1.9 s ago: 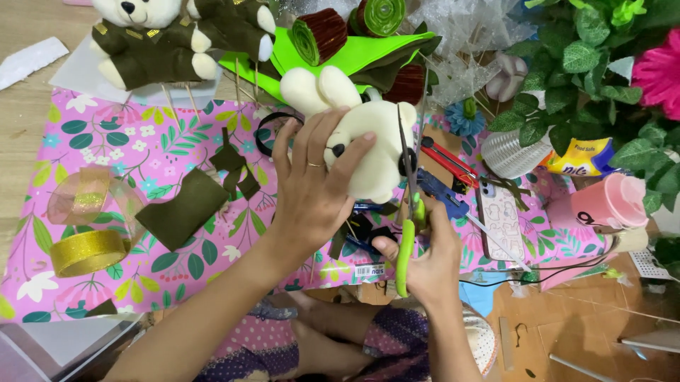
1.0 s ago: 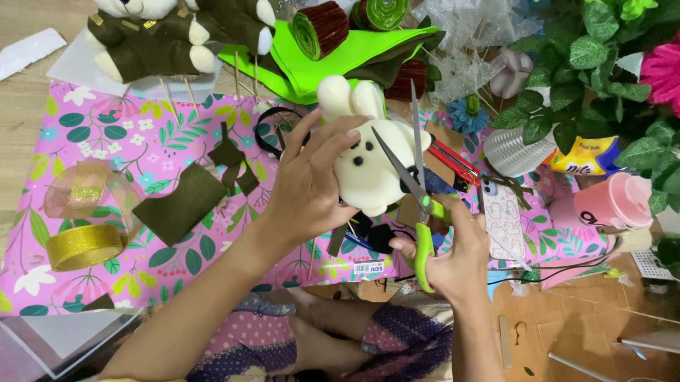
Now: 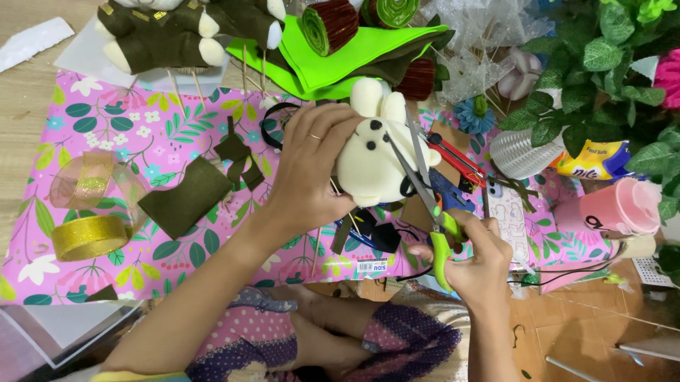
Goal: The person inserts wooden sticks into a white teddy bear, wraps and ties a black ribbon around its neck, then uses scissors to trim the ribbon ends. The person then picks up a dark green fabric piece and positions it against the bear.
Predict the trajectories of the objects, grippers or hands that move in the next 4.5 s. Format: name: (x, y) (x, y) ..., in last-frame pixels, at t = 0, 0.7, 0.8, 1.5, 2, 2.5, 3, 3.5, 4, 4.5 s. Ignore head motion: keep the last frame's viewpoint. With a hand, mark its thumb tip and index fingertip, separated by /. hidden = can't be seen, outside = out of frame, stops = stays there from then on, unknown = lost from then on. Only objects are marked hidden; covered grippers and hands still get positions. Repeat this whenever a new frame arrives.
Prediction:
white teddy bear: (377, 143) (361, 153) (360, 153) (353, 164) (352, 173) (342, 157) (405, 153) (403, 207) (373, 185) (364, 179)
green-handled scissors: (436, 211) (422, 212) (419, 212) (417, 220) (413, 230) (430, 218) (484, 190) (488, 192) (434, 226) (421, 212)
left hand: (367, 183)/(363, 123) (339, 180)/(371, 127) (331, 180)/(368, 127) (329, 184)/(368, 151) (327, 182)/(377, 159) (324, 180)/(355, 121) (374, 190)/(383, 149) (416, 259)/(399, 197) (407, 215)/(373, 146) (341, 188)/(371, 157)
right hand: (411, 252)/(446, 216) (396, 247)/(435, 205) (395, 251)/(431, 209) (403, 247)/(435, 209) (439, 237)/(441, 209) (405, 257)/(428, 219) (450, 222)/(470, 165) (453, 245)/(441, 198) (396, 262)/(425, 233) (382, 260)/(409, 219)

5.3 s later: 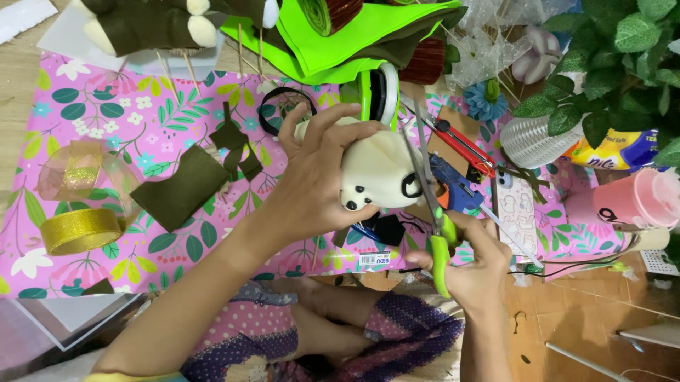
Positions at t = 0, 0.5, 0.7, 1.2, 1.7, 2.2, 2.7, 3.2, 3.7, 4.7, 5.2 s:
white teddy bear: (361, 164) (361, 171) (360, 172) (362, 175) (362, 179) (355, 183) (353, 186) (349, 143) (333, 126) (323, 130) (306, 107)
green-handled scissors: (437, 212) (438, 211) (436, 215) (432, 213) (429, 216) (421, 222) (415, 220) (455, 199) (384, 196) (378, 189) (433, 196)
left hand: (381, 208)/(372, 129) (382, 213)/(378, 137) (369, 213)/(376, 144) (360, 218)/(389, 152) (356, 222)/(386, 163) (347, 218)/(381, 169) (352, 218)/(381, 178) (369, 174)/(345, 120) (356, 152)/(326, 142) (350, 150)/(318, 141) (340, 128)/(272, 69)
right hand: (409, 260)/(440, 220) (409, 247)/(451, 210) (413, 244)/(452, 217) (417, 235)/(456, 200) (415, 236)/(455, 202) (411, 243)/(451, 212) (417, 242)/(451, 206) (420, 245)/(437, 220) (343, 236)/(382, 214) (347, 217)/(385, 197) (404, 237)/(413, 226)

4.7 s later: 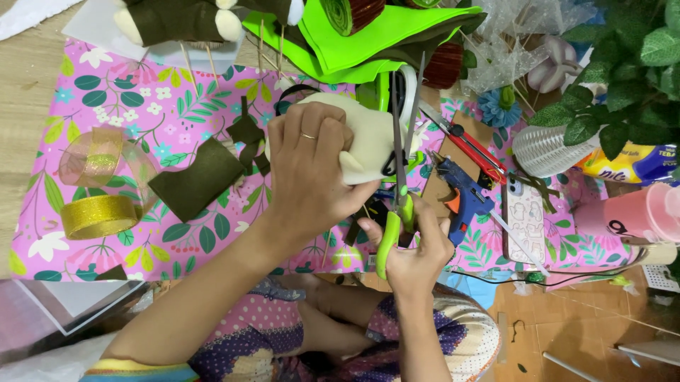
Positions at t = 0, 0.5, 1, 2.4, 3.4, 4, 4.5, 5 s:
white teddy bear: (345, 135) (330, 112) (173, 116) (37, 253) (307, 220) (291, 206) (288, 197) (297, 195)
green-handled scissors: (401, 198) (452, 208) (354, 220) (270, 150) stops
dark green fabric piece with a hole: (198, 178) (198, 178) (198, 178) (200, 167) (343, 172) (340, 178) (328, 184) (303, 187)
left hand: (370, 157)/(340, 147) (361, 134)/(300, 72) (142, 122)/(55, 56) (61, 268)/(66, 192) (325, 233)/(295, 170) (303, 205)/(276, 159) (294, 209)/(271, 170) (296, 215)/(296, 220)
right hand: (361, 224)/(400, 204) (416, 246)/(426, 234) (354, 258)/(381, 258) (239, 183)/(209, 155) (372, 191)/(378, 186) (350, 236)/(362, 235) (340, 252)/(337, 233) (327, 214)/(319, 209)

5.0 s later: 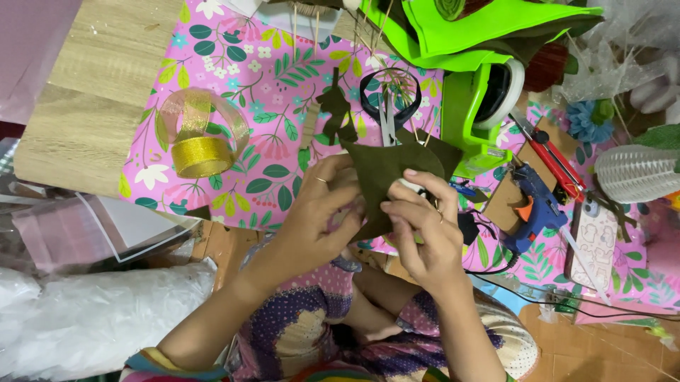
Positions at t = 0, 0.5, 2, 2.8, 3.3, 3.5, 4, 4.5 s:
white teddy bear: (370, 187) (377, 186) (371, 194) (363, 203) (348, 213) (352, 208) (381, 188) (386, 183)
dark green fabric piece with a hole: (391, 183) (376, 184) (366, 188) (352, 195) (363, 207) (374, 230) (393, 220) (389, 212)
left hand: (365, 208)/(363, 213) (348, 175)/(338, 191) (359, 171)/(351, 189) (350, 173)/(353, 174) (367, 200)/(351, 193) (403, 247)/(378, 196) (401, 223)/(365, 193) (368, 191)/(359, 198)
right hand: (393, 212)/(386, 205) (416, 205)/(449, 179) (392, 192)/(396, 204) (381, 209)/(391, 206) (412, 209)/(416, 190) (400, 242)/(411, 173) (414, 207)/(423, 201) (408, 194)/(418, 193)

